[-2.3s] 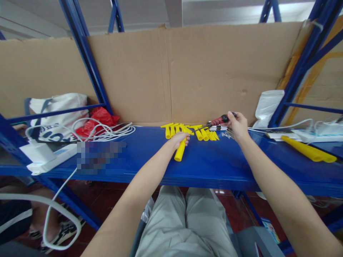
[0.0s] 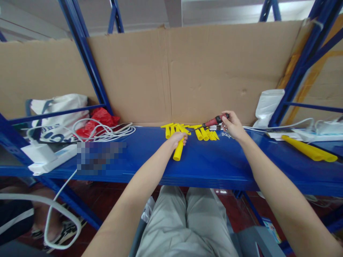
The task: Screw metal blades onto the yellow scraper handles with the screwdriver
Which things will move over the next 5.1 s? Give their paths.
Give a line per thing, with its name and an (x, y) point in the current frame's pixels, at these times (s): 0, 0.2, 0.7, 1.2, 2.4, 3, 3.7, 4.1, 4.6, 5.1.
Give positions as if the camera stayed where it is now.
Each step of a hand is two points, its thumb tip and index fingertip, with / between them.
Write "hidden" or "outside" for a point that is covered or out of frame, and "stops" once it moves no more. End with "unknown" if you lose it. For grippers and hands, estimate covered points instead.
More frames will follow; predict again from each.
right hand: (219, 116)/(222, 114) (221, 114)/(224, 117) (227, 109)/(227, 115) (229, 108)/(227, 113) (227, 110)/(229, 116) (228, 109)/(230, 117) (228, 109)/(231, 117) (228, 109)/(227, 115) (226, 111)/(231, 118) (224, 113)/(230, 118)

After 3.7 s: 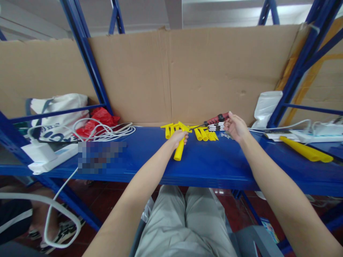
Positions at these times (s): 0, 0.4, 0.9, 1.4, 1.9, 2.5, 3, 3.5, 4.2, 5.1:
red and black screwdriver: (215, 120) (215, 120) (216, 122) (217, 124) (216, 124) (215, 122) (215, 122) (213, 127) (198, 141) (201, 141)
left hand: (189, 134)/(187, 132) (188, 134)/(187, 132) (189, 134)/(187, 132) (188, 134)/(187, 133) (189, 135)/(188, 134) (188, 135)/(188, 134) (189, 135)/(188, 134) (188, 133)/(186, 132) (189, 133)/(188, 133) (193, 136)/(193, 128)
right hand: (228, 110)/(230, 118) (227, 110)/(227, 116) (226, 112)/(230, 119) (224, 114)/(229, 119) (224, 113)/(227, 120) (223, 113)/(226, 119) (224, 112)/(229, 119) (220, 115)/(226, 121) (205, 142)/(208, 141) (225, 138)/(220, 135)

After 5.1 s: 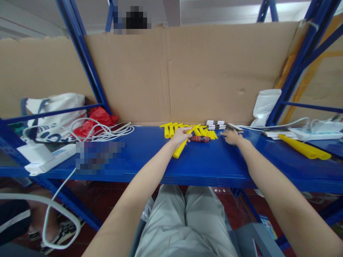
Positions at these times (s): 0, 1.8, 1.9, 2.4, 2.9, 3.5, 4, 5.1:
yellow scraper handle: (182, 145) (192, 135) (193, 135) (196, 132) (195, 131) (196, 131) (195, 131) (184, 142)
left hand: (192, 135)/(192, 127) (191, 138)/(198, 134) (192, 137)/(198, 133) (194, 137)/(201, 133) (195, 137)/(201, 133) (195, 136)/(201, 133) (193, 136)/(199, 130) (191, 136)/(189, 120)
right hand: (224, 136)/(219, 134) (220, 132)/(218, 134) (215, 130)/(213, 132) (203, 132)/(204, 133) (203, 132)/(204, 134) (202, 131)/(203, 127) (202, 132)/(203, 134) (226, 137)/(223, 136)

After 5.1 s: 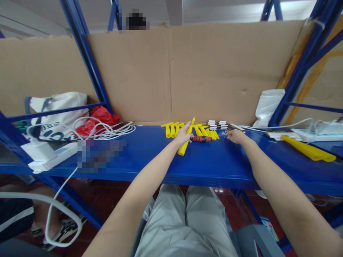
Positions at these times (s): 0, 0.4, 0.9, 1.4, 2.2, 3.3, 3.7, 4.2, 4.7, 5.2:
red and black screwdriver: (199, 139) (199, 139) (199, 139) (199, 139) (199, 139) (200, 139) (201, 137) (220, 126) (227, 118) (226, 118)
left hand: (192, 136)/(190, 120) (194, 133)/(189, 120) (198, 136)/(197, 125) (201, 140)/(203, 127) (202, 141)/(203, 127) (193, 131)/(186, 122) (192, 131)/(187, 122) (191, 133)/(186, 124) (193, 135)/(191, 125) (195, 137)/(195, 127)
right hand: (228, 137)/(225, 137) (226, 136)/(223, 138) (225, 137)/(223, 139) (207, 126)/(210, 125) (204, 128)/(208, 126) (206, 140)/(207, 141) (206, 136)/(209, 137) (227, 112)/(233, 117) (246, 105)/(240, 109) (244, 105)/(238, 111)

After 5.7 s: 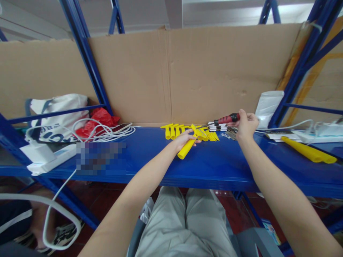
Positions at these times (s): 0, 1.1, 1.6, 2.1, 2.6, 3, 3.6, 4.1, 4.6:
red and black screwdriver: (225, 120) (214, 120) (214, 121) stops
left hand: (195, 139)/(196, 129) (189, 137)/(186, 127) stops
right hand: (243, 107)/(237, 111) (224, 114)/(225, 114) (226, 113)/(225, 119) (226, 113)/(229, 119) (227, 112)/(228, 118) (228, 111)/(229, 118) (228, 111)/(232, 119) (227, 111)/(228, 116) (228, 110)/(229, 118)

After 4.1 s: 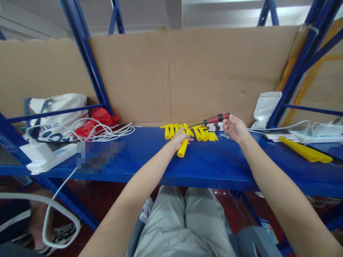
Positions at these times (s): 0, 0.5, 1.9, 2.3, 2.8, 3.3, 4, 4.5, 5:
red and black screwdriver: (214, 120) (215, 122) (215, 121) (215, 120) (216, 121) (215, 120) (214, 122) (218, 123) (218, 127)
right hand: (226, 111)/(226, 116) (227, 111)/(228, 119) (228, 111)/(231, 119) (227, 111)/(227, 116) (225, 112)/(230, 119) (226, 111)/(225, 117) (224, 113)/(228, 121) stops

